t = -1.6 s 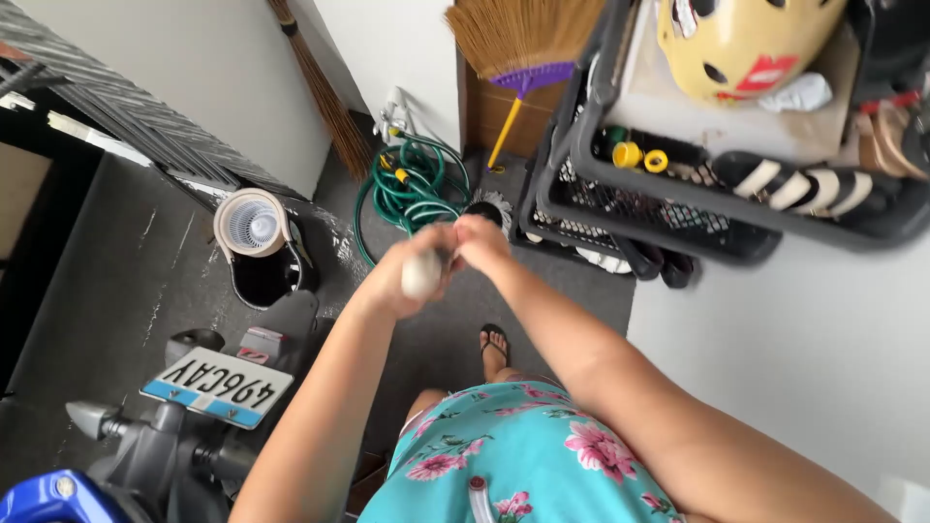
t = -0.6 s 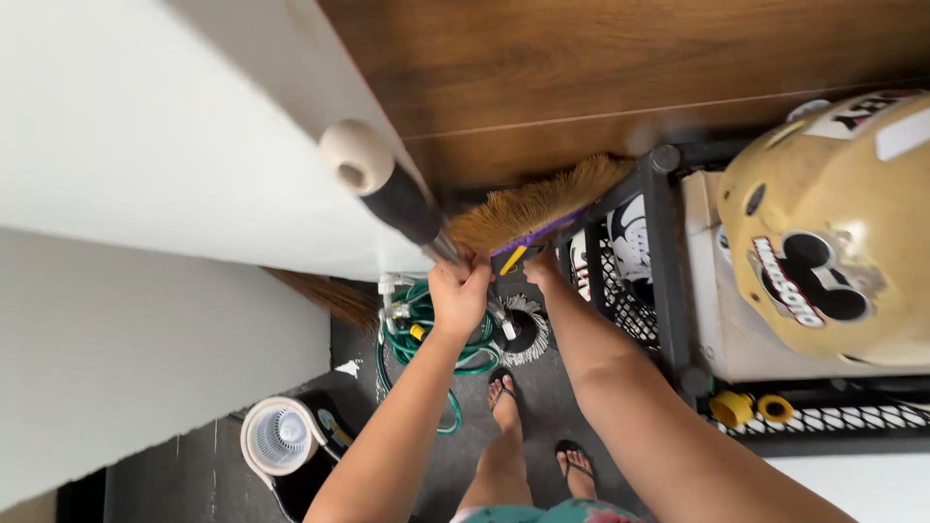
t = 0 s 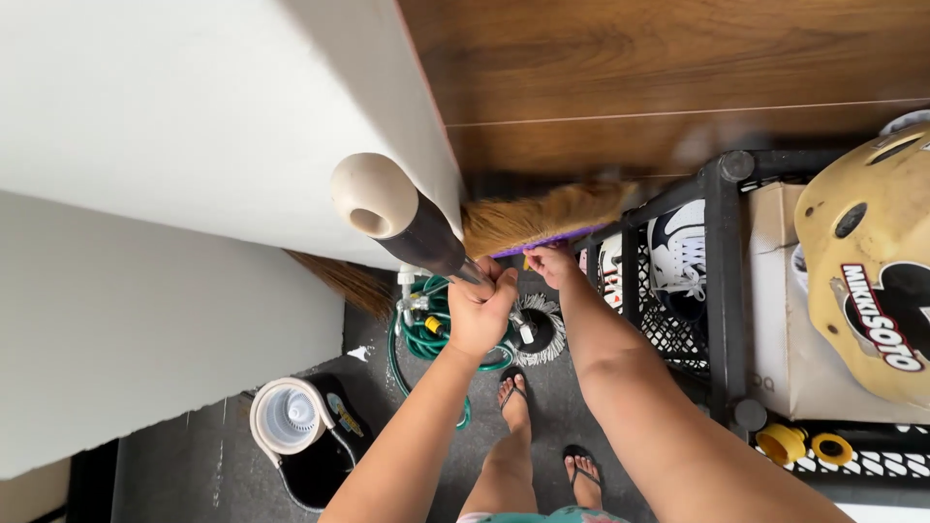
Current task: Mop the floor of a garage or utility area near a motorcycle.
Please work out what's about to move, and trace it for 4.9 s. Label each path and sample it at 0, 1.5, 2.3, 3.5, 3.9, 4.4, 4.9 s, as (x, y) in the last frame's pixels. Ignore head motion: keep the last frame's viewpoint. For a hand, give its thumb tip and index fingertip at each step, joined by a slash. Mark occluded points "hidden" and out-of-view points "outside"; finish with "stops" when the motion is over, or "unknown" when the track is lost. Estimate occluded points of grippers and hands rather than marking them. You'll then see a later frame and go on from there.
spin mop with metal handle and round white head: (482, 288) outside outside (527, 466) outside outside (493, 492)
straw broom with purple cap and yellow handle: (541, 240) outside outside outside outside (659, 469) (588, 298)
left hand: (513, 272)/(503, 292) outside outside (526, 469)/(532, 483) outside outside (521, 486)/(509, 484)
right hand: (527, 249)/(532, 241) (666, 468)/(653, 445) (663, 467)/(650, 440) (660, 481)/(645, 461) (658, 494)/(643, 466) (650, 442)/(637, 416) (584, 292)/(581, 271)

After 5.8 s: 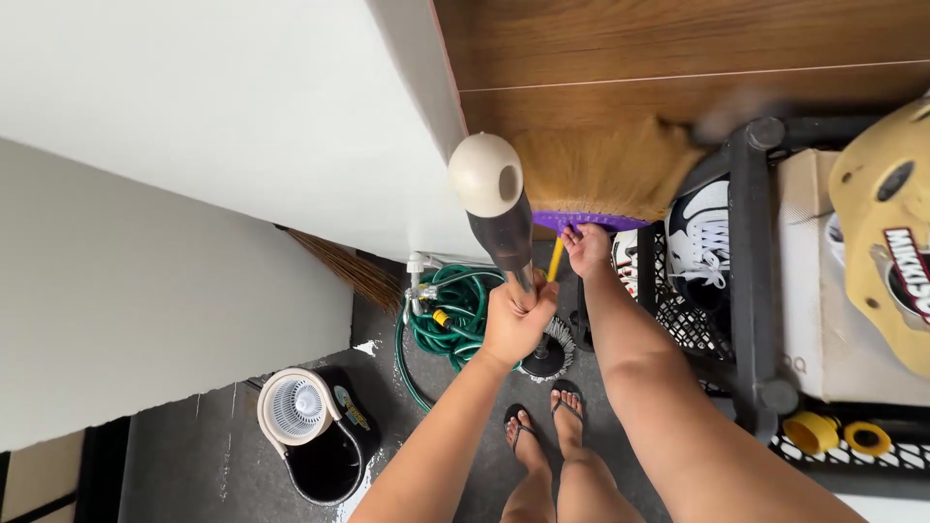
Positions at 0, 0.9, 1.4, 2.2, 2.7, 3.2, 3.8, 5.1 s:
spin mop with metal handle and round white head: (525, 291) (511, 295) (481, 366) (470, 432) (449, 447) (503, 444) outside outside
straw broom with purple cap and yellow handle: (578, 219) (573, 214) (560, 211) stops
left hand: (555, 291)/(542, 301) (545, 287)/(530, 301) (501, 374)/(483, 387) (490, 480)/(459, 491) outside (517, 510)/(497, 519) outside outside
right hand: (582, 222)/(579, 220) (579, 243)/(590, 236) (486, 367)/(493, 354) (494, 370)/(491, 366) (482, 383)/(488, 380) (513, 388)/(515, 381) (555, 507)/(547, 486) (621, 499)/(617, 504)

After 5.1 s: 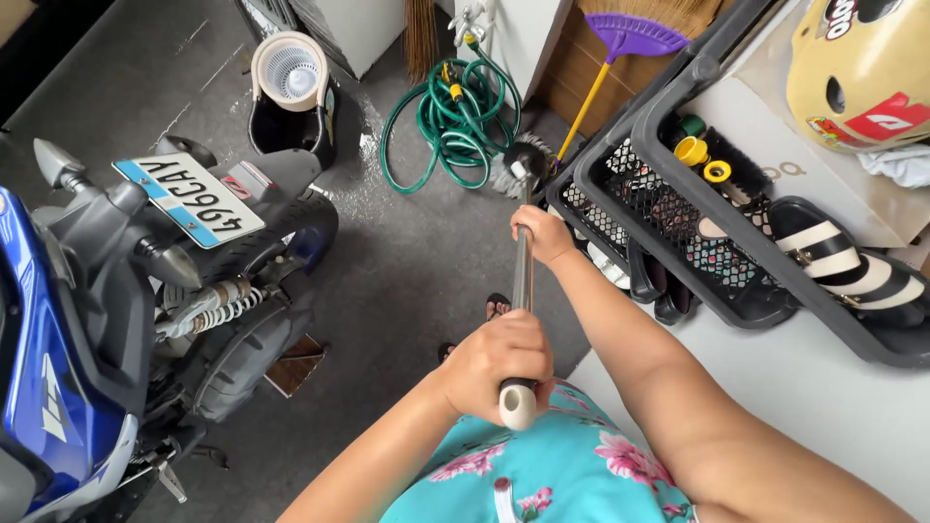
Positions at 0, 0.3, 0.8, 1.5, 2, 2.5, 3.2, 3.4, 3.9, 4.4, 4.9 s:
spin mop with metal handle and round white head: (523, 269) (518, 259) (432, 315) (378, 375) (316, 282) (363, 122) (339, 233) (341, 291) (425, 362) (370, 466) (387, 448)
left hand: (545, 388)/(533, 380) (534, 357)/(523, 359) (430, 435)/(409, 445) (382, 508)/outside (316, 362)/(291, 366) (365, 144)/(342, 129) (349, 283)/(334, 271) (340, 364)/(328, 367) (430, 485)/(419, 490) outside outside
right hand: (520, 227)/(516, 226) (508, 230)/(513, 223) (438, 270)/(434, 271) (390, 326)/(386, 324) (338, 259)/(334, 259) (378, 123)/(374, 125) (354, 216)/(349, 220) (353, 266)/(350, 264) (436, 310)/(431, 308) (370, 398)/(366, 405) (404, 382)/(392, 378)

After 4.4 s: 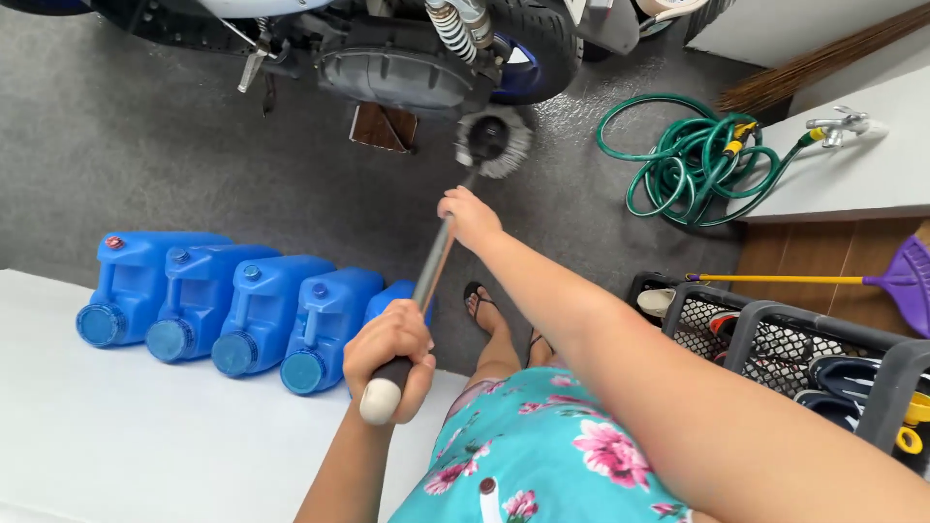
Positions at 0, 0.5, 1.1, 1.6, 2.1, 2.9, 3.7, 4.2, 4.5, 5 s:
spin mop with metal handle and round white head: (440, 250) (483, 258) (575, 320) (330, 319) (306, 277) (503, 320) (407, 201) (517, 270) (606, 393) (617, 428)
left hand: (425, 359)/(417, 360) (478, 323)/(467, 319) (569, 401)/(556, 401) (243, 445)/(221, 457) (221, 343)/(207, 359) (472, 400)/(457, 409) (381, 245)/(376, 260) (559, 347)/(567, 346) (740, 509)/(755, 505) (747, 521)/outside
right hand: (451, 217)/(446, 216) (492, 241)/(492, 228) (575, 298)/(581, 289) (365, 279)/(362, 279) (350, 257)/(346, 245) (523, 298)/(520, 286) (430, 192)/(420, 181) (500, 243)/(492, 240) (561, 353)/(552, 357) (563, 384)/(556, 391)

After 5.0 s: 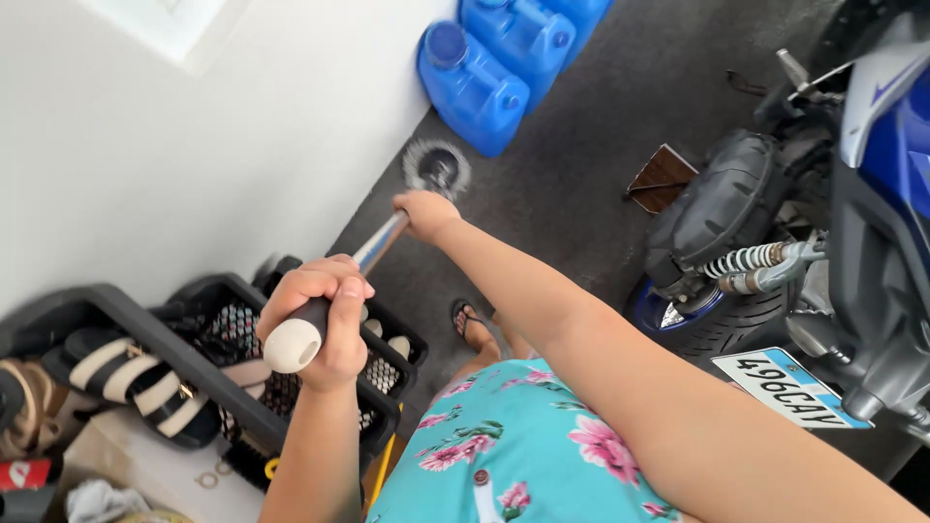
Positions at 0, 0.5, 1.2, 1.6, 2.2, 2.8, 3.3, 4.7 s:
spin mop with metal handle and round white head: (385, 237) (574, 154) outside outside (597, 44) outside outside outside
left hand: (347, 276)/(338, 292) (602, 204)/(594, 202) outside outside outside outside outside outside
right hand: (405, 223)/(401, 215) (562, 159)/(560, 155) (660, 154)/(661, 147) (606, 71)/(656, 26) (562, 76)/(567, 55) (716, 8)/(719, 6) outside outside

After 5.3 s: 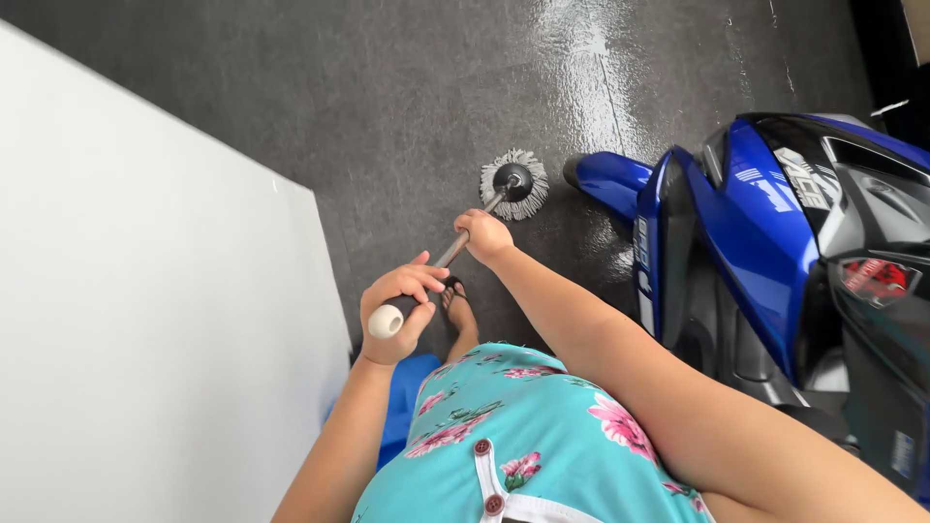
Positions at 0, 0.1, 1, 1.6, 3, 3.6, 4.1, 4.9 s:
spin mop with metal handle and round white head: (455, 247) (457, 225) outside outside outside outside outside outside
left hand: (430, 303)/(425, 304) (428, 267)/(423, 267) (547, 19)/(546, 6) outside outside outside outside outside
right hand: (464, 233)/(460, 230) (467, 219)/(461, 214) (574, 79)/(597, 56) (535, 32)/outside outside outside outside outside

